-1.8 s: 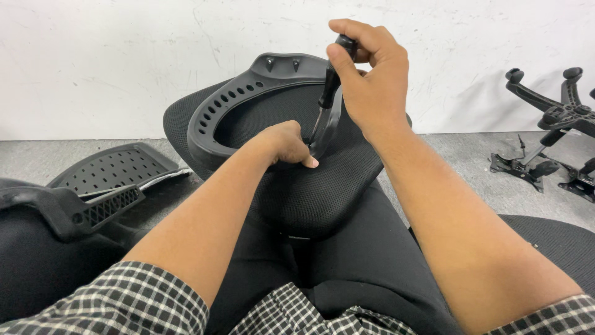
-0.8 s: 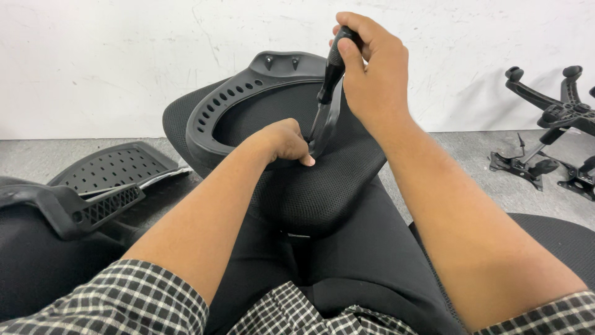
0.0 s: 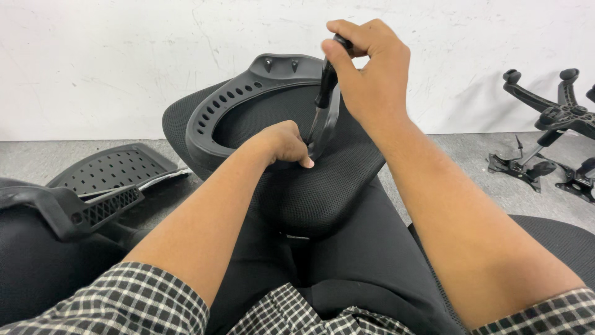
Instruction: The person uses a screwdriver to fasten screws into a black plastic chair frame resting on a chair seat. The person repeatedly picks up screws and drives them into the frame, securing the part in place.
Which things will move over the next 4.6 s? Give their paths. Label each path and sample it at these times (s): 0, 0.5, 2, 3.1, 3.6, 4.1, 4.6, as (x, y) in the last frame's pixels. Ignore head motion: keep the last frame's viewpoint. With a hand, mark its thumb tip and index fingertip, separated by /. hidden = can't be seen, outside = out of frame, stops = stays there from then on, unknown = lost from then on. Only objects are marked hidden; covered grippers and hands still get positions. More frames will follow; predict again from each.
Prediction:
black-handled screwdriver: (326, 89) (327, 89) (324, 89) (404, 101) (493, 200) (558, 251) (577, 221)
left hand: (309, 164)/(299, 147) (309, 163)/(299, 148) (308, 165)/(297, 148) (317, 161)/(295, 141) (350, 156)/(340, 140) (441, 191)/(427, 170) (439, 277)/(447, 241)
right hand: (326, 43)/(330, 24) (332, 41)/(333, 24) (330, 53)/(331, 25) (445, 83)/(441, 87) (529, 203)/(538, 218) outside outside

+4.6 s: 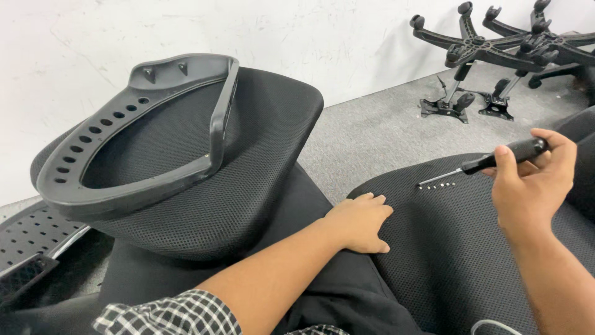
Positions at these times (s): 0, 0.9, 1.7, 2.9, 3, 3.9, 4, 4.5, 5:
black-handled screwdriver: (483, 164) (454, 161) (392, 183) (386, 188) stops
left hand: (383, 250)/(385, 212) (386, 229)/(377, 195) (370, 199)/(370, 203) (370, 200)/(363, 207) stops
right hand: (502, 153)/(533, 139) (467, 141)/(490, 124) (425, 176)/(425, 174) (418, 193)/(431, 192) (419, 193)/(429, 198) (429, 196)/(428, 193) (429, 195)/(427, 191) (423, 194)/(425, 197) (420, 194)/(427, 193)

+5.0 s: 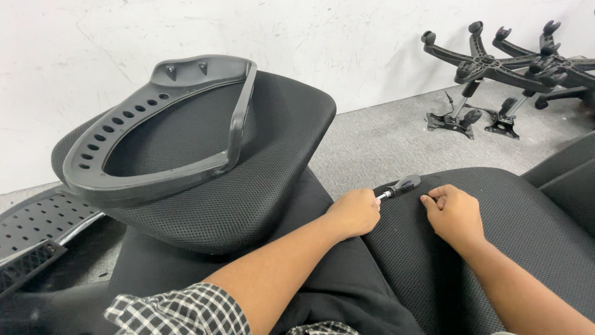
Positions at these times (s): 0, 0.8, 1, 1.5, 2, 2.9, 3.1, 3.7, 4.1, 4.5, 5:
black-handled screwdriver: (393, 191) (393, 191) (394, 191) (393, 192) (393, 191) (385, 178) (373, 139) (317, 117) (279, 111) (253, 103) (255, 117)
left hand: (378, 202)/(370, 209) (378, 202)/(369, 209) (379, 203)/(370, 209) (378, 202)/(369, 209) (398, 240)/(370, 212) (369, 187)/(368, 202) (354, 158)/(361, 170) (305, 135)/(313, 153) (270, 130)/(281, 149) (248, 133)/(255, 145) (238, 144)/(242, 158)
right hand: (425, 196)/(432, 196) (427, 199)/(429, 200) (431, 199)/(429, 197) (429, 199)/(429, 198) (432, 199)/(429, 197) (420, 183)/(415, 187) (406, 163)/(399, 167) (322, 145)/(316, 150) (283, 137)/(279, 142) (257, 135)/(252, 134) (276, 100)/(281, 108)

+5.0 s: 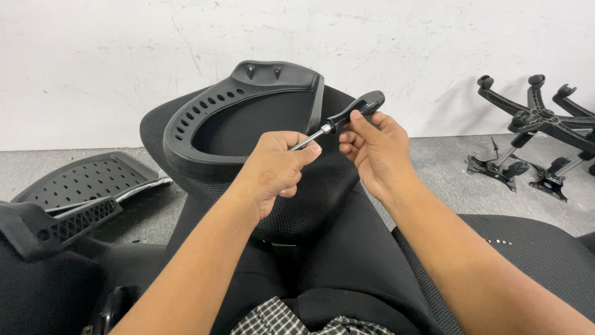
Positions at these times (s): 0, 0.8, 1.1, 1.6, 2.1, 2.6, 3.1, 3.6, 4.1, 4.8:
black-handled screwdriver: (336, 122) (355, 109) (352, 106) (347, 108) (342, 111) (335, 113) (329, 118) (324, 125) (325, 129) (339, 126)
small screw: hidden hidden hidden (266, 132) (262, 136) (255, 138) (248, 145) (248, 145) (247, 142) (262, 132)
left hand: (319, 144)/(318, 157) (255, 125)/(262, 135) (258, 128)/(265, 137) (258, 132)/(263, 141) (257, 134)/(260, 144) (248, 136)/(252, 145) (244, 140)/(248, 149) (241, 142)/(247, 154) (241, 141)/(246, 148) (204, 147)/(185, 167)
right hand: (356, 111)/(358, 119) (382, 97)/(400, 88) (381, 92)/(398, 81) (376, 94)/(393, 81) (371, 96)/(390, 82) (364, 101)/(384, 80) (351, 104)/(376, 83) (349, 115)/(370, 96) (350, 115)/(368, 113) (368, 114)/(386, 114)

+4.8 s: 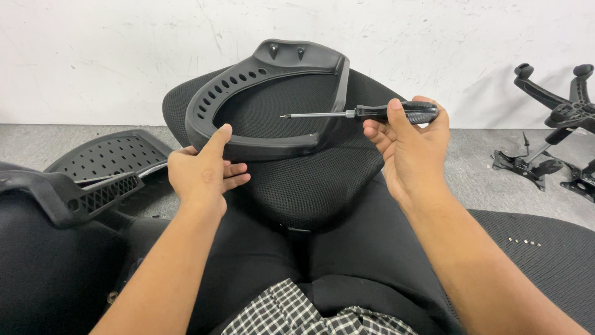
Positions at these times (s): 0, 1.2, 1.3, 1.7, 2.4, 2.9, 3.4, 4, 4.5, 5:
black-handled screwdriver: (364, 113) (368, 106) (368, 104) (360, 99) (329, 93) (325, 96) (318, 90) (321, 95) (323, 96) (312, 90)
black plastic armrest frame with oval holes: (231, 85) (230, 82) (228, 82) (261, 89) (264, 93) (262, 94) (262, 94) (264, 96) (265, 95) (269, 95)
small screw: (284, 116) (285, 107) (286, 108) (279, 125) (266, 142) (267, 147) stops
left hand: (225, 130)/(206, 150) (270, 122)/(256, 135) (263, 130)/(250, 142) (249, 139)/(252, 142) (242, 127)/(244, 135) (243, 129)/(245, 136) (245, 129)/(245, 137) (246, 131)/(248, 141) stops
right hand: (397, 101)/(416, 101) (404, 96)/(423, 94) (403, 94)/(424, 90) (386, 83)/(411, 66) (346, 72)/(380, 30) (341, 75)/(373, 34) (326, 69)/(358, 19) (352, 65)/(365, 26) (348, 55)/(359, 18) (340, 51)/(344, 15)

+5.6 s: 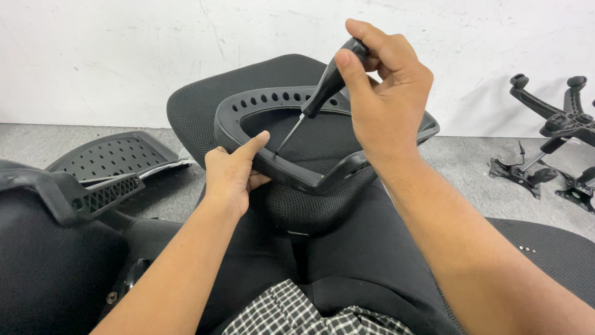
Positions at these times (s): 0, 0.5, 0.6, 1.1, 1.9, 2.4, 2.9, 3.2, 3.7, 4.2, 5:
black-handled screwdriver: (319, 99) (319, 98) (318, 99) (316, 102) (316, 100) (312, 103) (312, 102) (311, 100) (312, 101) (315, 101) (304, 97)
left hand: (265, 132)/(256, 145) (261, 139)/(256, 148) stops
right hand: (342, 55)/(349, 26) (350, 63)/(351, 29) (345, 57)/(349, 26) (337, 59)/(342, 30) (342, 60)/(346, 27) (330, 65)/(333, 36) (325, 64)/(333, 32) (321, 61)/(331, 25) (327, 61)/(333, 26) (331, 65)/(339, 27) (319, 54)/(322, 18)

